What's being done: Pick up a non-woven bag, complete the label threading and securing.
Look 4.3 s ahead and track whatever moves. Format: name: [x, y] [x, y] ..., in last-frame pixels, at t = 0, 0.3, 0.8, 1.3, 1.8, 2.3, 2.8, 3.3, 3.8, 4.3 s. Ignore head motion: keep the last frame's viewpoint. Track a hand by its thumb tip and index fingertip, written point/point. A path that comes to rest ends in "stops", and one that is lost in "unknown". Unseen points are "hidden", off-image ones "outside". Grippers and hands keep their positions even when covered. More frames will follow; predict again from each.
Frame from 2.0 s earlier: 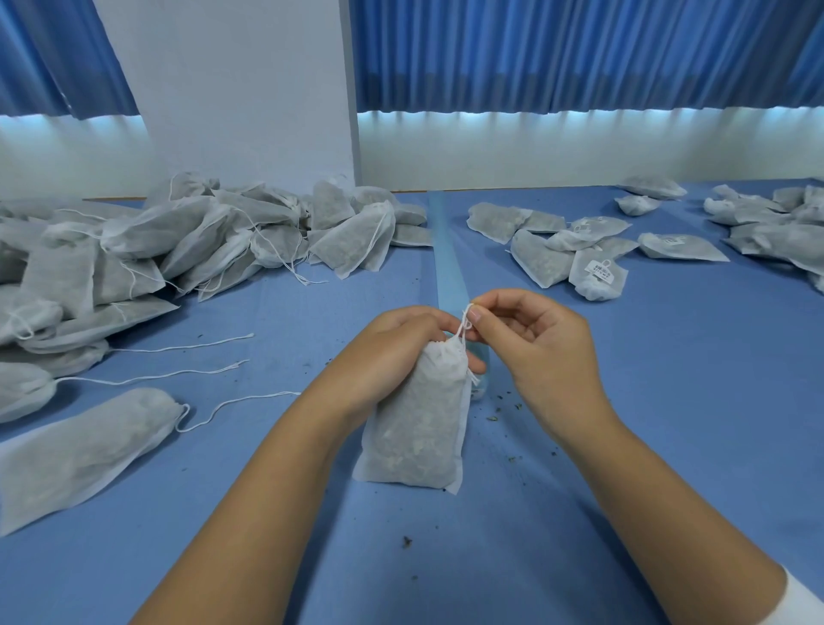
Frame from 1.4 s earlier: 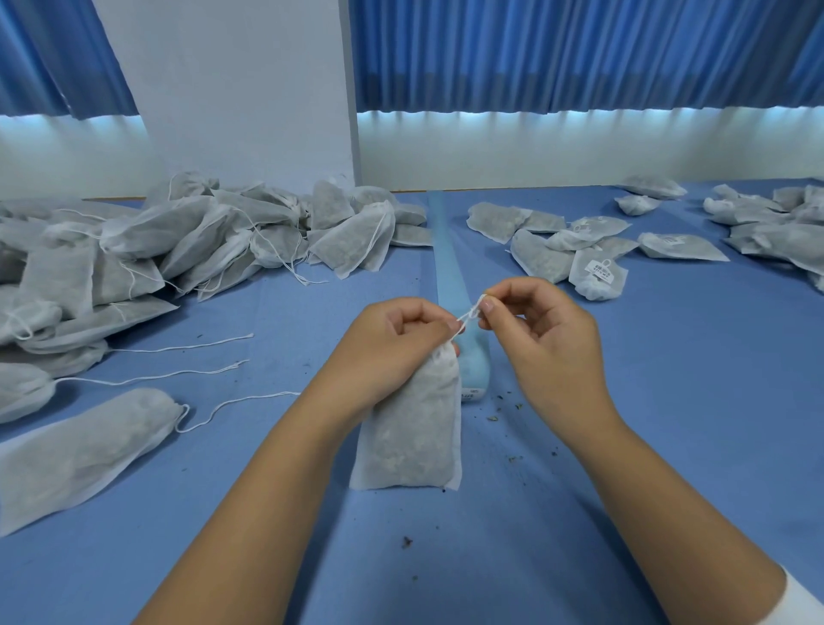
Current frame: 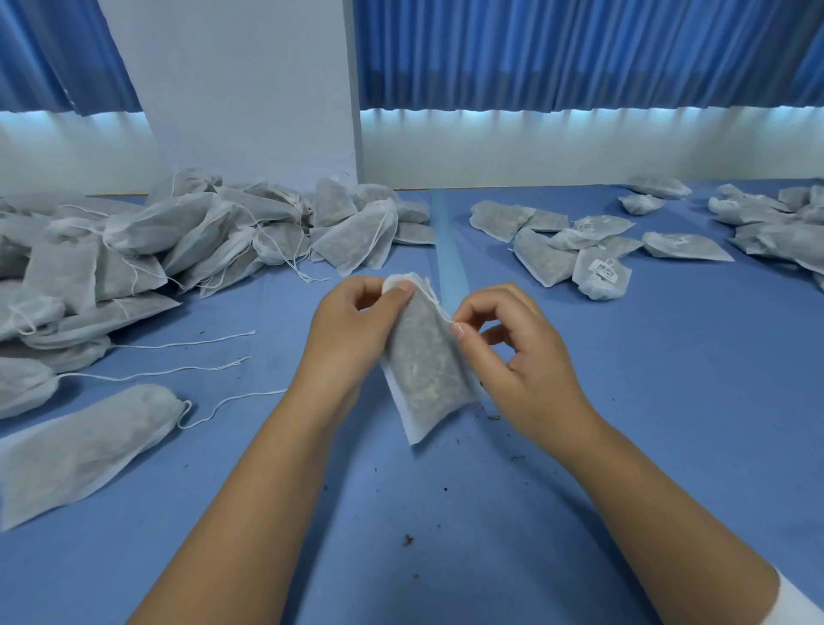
white non-woven drawstring bag: [425, 358] [429, 342] [434, 330] [410, 323] [415, 298] [410, 317] [407, 315] [416, 307] [420, 311] [426, 313]
left hand: [404, 278]/[405, 293] [403, 267]/[407, 290] [440, 300]/[440, 300] [388, 287]/[398, 301] [383, 257]/[403, 263] [393, 294]/[411, 300] [385, 291]/[405, 296] [396, 280]/[414, 287] [398, 275]/[415, 287] [404, 273]/[415, 287]
right hand: [456, 326]/[453, 326] [440, 337]/[434, 337] [453, 330]/[447, 327] [472, 349]/[480, 308] [460, 330]/[468, 305] [468, 358]/[459, 336] [453, 352]/[443, 330] [465, 339]/[457, 329] [459, 345]/[451, 334] [466, 344]/[458, 336]

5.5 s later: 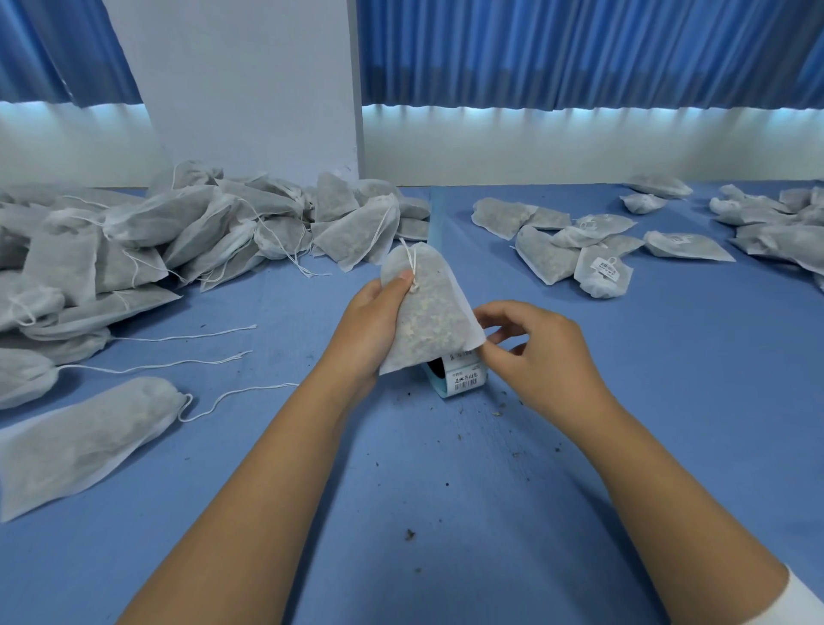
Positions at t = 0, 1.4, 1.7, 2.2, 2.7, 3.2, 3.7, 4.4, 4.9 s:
white non-woven drawstring bag: [426, 309] [415, 306] [411, 290] [421, 307] [430, 313] [415, 313] [411, 313] [431, 313] [430, 320]
light blue label roll: [456, 370] [454, 363] [454, 357] [455, 362] [456, 370] [453, 358] [449, 352] stops
white barcode label: [461, 360] [453, 352] [460, 335] [467, 339] [470, 334] [472, 330] [492, 290] [497, 267] [473, 298]
left hand: [407, 270]/[419, 284] [398, 275]/[416, 283] [383, 259]/[403, 264] [400, 271]/[422, 283] [406, 268]/[419, 279] [392, 275]/[407, 288] [391, 285]/[406, 298] [419, 261]/[425, 271] [442, 320]/[428, 282]
right hand: [471, 337]/[466, 323] [459, 347]/[457, 325] [464, 331]/[471, 339] [469, 332]/[469, 332] [474, 327]/[469, 320] [481, 321]/[482, 321] [511, 292]/[508, 297] [512, 285]/[513, 280] [498, 297]/[512, 259]

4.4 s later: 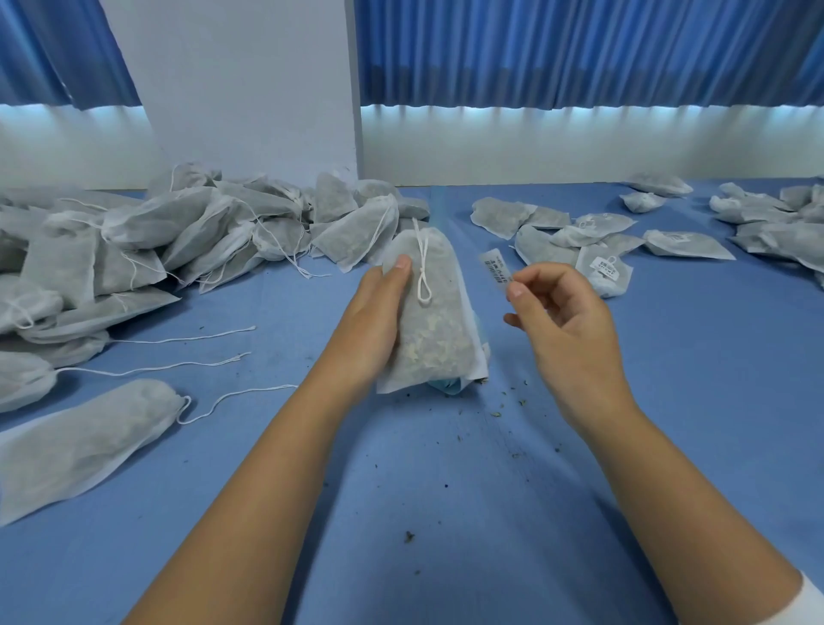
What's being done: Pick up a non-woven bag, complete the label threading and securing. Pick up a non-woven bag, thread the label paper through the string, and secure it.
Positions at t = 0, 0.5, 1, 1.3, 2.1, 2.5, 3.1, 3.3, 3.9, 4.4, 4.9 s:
white non-woven drawstring bag: [430, 313] [429, 321] [445, 333] [450, 335] [466, 332] [456, 323] [489, 266] [598, 222] [622, 225] stops
white non-woven drawstring bag: [355, 233] [355, 233] [355, 233] [355, 233] [355, 233] [355, 233] [355, 233] [355, 233] [355, 233] [360, 224] [389, 208]
white barcode label: [496, 267] [471, 298] [462, 312] [469, 312] [475, 306] [464, 295] [485, 241] [604, 230] [624, 223] stops
left hand: [417, 261]/[423, 271] [440, 320]/[426, 282] [464, 344]/[441, 289] [479, 333]/[452, 293] [461, 297]/[462, 297] [443, 283]/[440, 294] [368, 265]/[372, 291] [363, 284]/[355, 289] [379, 284]/[367, 268] [376, 267]/[362, 251] [383, 284]/[383, 231]
right hand: [510, 285]/[511, 279] [496, 298]/[510, 259] [480, 307]/[508, 283] [474, 309]/[515, 288] [488, 299]/[492, 280] [475, 304]/[497, 282] [527, 275]/[515, 256] [540, 272]/[551, 231] [456, 281]/[439, 276] [449, 275]/[434, 270] [475, 243]/[471, 236]

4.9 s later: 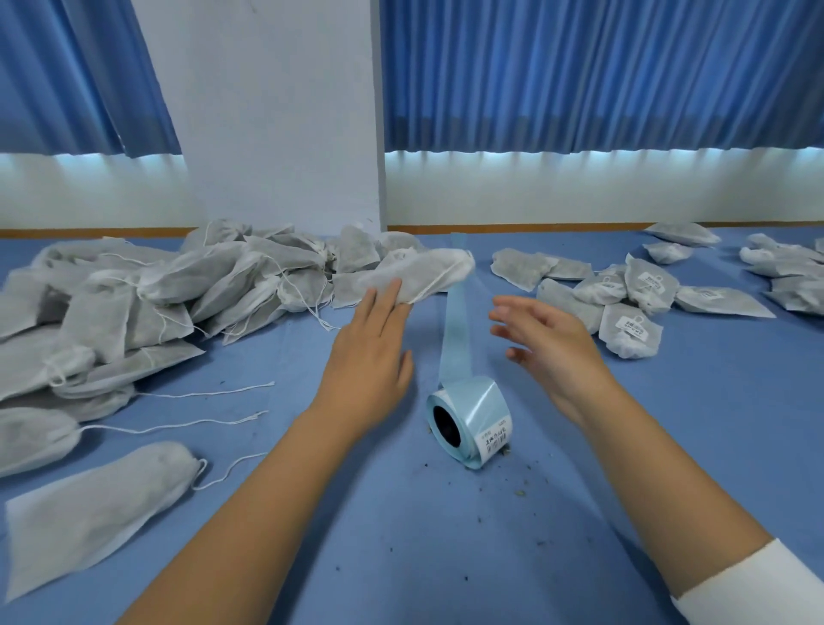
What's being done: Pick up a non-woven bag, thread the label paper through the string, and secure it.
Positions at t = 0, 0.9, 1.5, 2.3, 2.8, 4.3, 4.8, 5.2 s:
white non-woven drawstring bag: [412, 277] [423, 365] [373, 372] [413, 447] [398, 441] [413, 458] stops
left hand: [404, 346]/[405, 293] [441, 361]/[444, 319] [369, 368]/[383, 367] [434, 347]/[453, 340] [450, 378]/[458, 395] [443, 367]/[447, 383] [449, 366]/[459, 383] [442, 364]/[450, 381]
right hand: [498, 308]/[493, 300] [462, 339]/[451, 316] [500, 336]/[481, 338] [488, 329]/[488, 335] [456, 361]/[459, 366] [459, 374]/[476, 366] [455, 382]/[471, 367] [462, 373]/[470, 365]

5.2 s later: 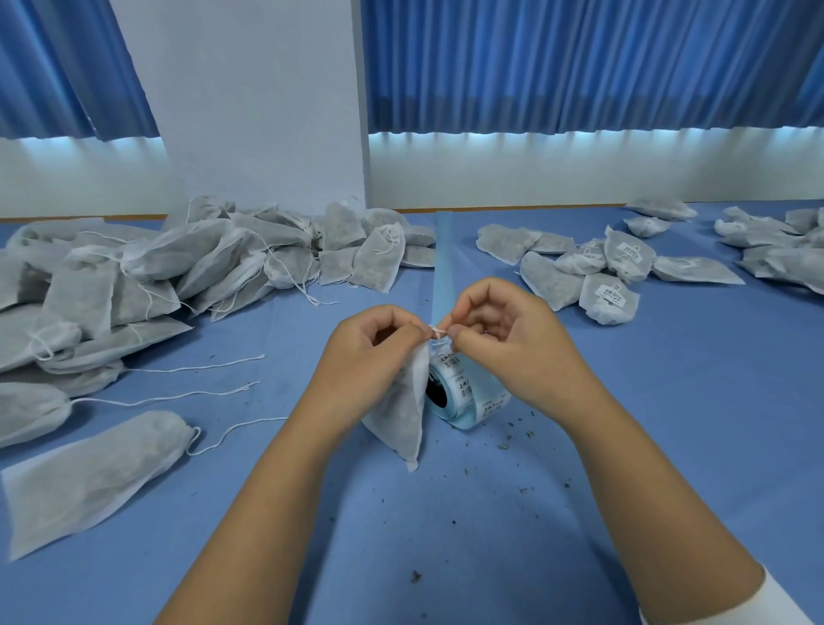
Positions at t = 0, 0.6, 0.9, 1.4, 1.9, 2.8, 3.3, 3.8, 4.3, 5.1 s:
white non-woven drawstring bag: [400, 402] [401, 402] [401, 403] [398, 393] [398, 395] [399, 416] [393, 423] [413, 428] [392, 381] [388, 334]
left hand: [427, 325]/[435, 339] [428, 328]/[438, 341] [429, 327]/[443, 338] [423, 315]/[434, 318] [420, 315]/[432, 317] [425, 330]/[433, 342] [410, 306]/[418, 314] [443, 313]/[450, 328] [394, 324]/[399, 333] [371, 300]/[408, 307]
right hand: [447, 333]/[454, 323] [440, 339]/[457, 319] [437, 337]/[454, 322] [439, 325]/[432, 324] [435, 318]/[433, 318] [467, 297]/[463, 302] [472, 293]/[469, 301] [501, 280]/[497, 290] [501, 270]/[495, 276] [416, 346]/[416, 346]

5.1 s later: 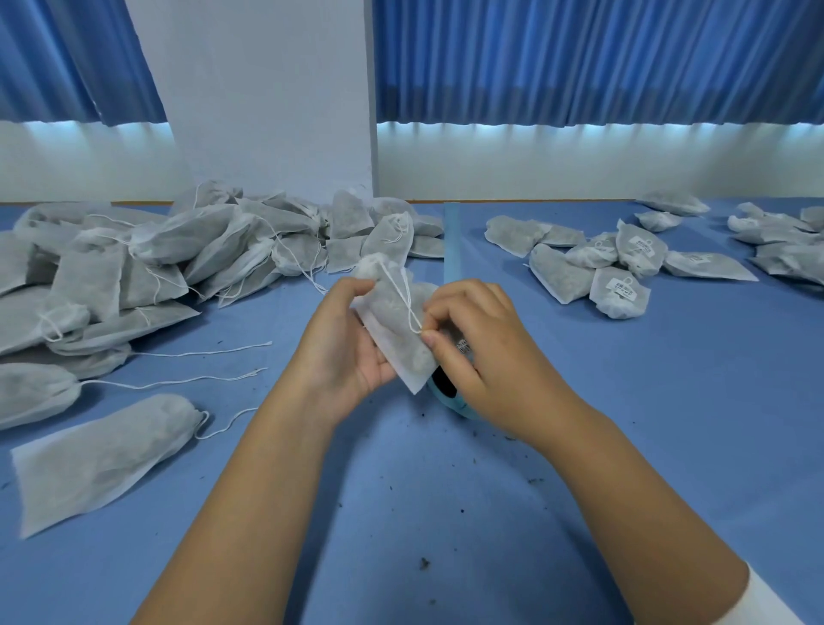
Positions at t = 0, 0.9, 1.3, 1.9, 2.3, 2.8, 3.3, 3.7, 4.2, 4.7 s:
white non-woven drawstring bag: [399, 322] [414, 311] [410, 284] [428, 306] [438, 304] [438, 304] [438, 305] [429, 306] [418, 289] [396, 273]
light blue label roll: [452, 389] [469, 380] [472, 384] [468, 372] [471, 375] [468, 374] [470, 376] [467, 370] stops
white barcode label: hidden hidden hidden [467, 357] [470, 361] [468, 360] [468, 364] [481, 351] [525, 298] [473, 266]
left hand: [382, 287]/[419, 295] [400, 306]/[419, 309] [387, 277]/[404, 283] [406, 297]/[421, 304] [413, 294]/[424, 298] [410, 294]/[421, 298] [412, 292]/[424, 302] [403, 292]/[416, 297] [397, 278]/[404, 298] [373, 262]/[380, 277]
right hand: [428, 334]/[427, 334] [474, 353]/[478, 319] [459, 323]/[466, 339] [494, 350]/[484, 339] [488, 354]/[479, 340] [484, 348]/[476, 339] [487, 345]/[483, 347] [500, 335]/[498, 347] [548, 298]/[542, 304] [479, 326]/[488, 279]

